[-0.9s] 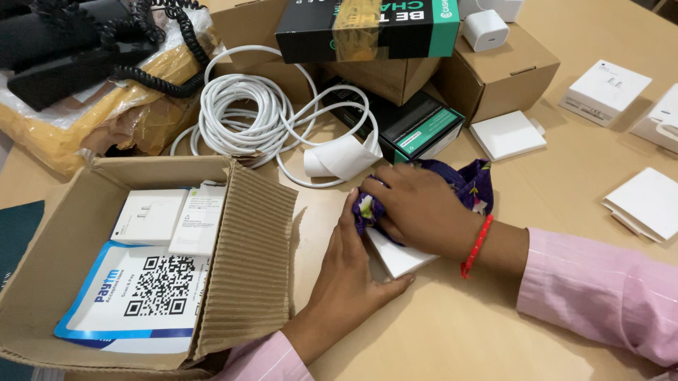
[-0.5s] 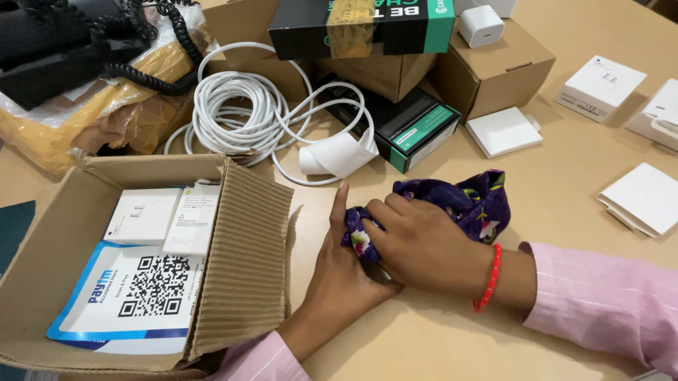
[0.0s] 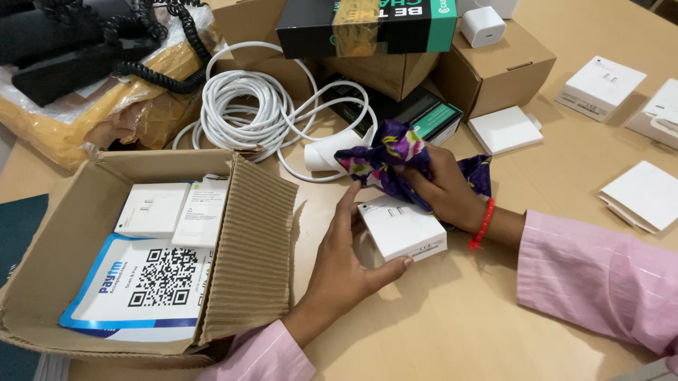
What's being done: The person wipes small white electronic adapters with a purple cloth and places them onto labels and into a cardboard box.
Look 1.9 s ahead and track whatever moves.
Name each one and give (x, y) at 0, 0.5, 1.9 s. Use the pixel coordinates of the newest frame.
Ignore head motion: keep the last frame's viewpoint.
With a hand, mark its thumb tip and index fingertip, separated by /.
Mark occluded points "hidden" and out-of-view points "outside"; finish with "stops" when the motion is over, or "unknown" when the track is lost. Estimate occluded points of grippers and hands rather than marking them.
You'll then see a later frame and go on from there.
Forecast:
purple floral cloth: (397, 161) (413, 201) (354, 214)
small white adapter box: (403, 228) (387, 247) hidden
left hand: (409, 265)/(354, 178) (400, 254)/(373, 201) (343, 236)/(373, 219)
right hand: (398, 171)/(393, 164) (435, 201)/(414, 184) (369, 252)/(362, 222)

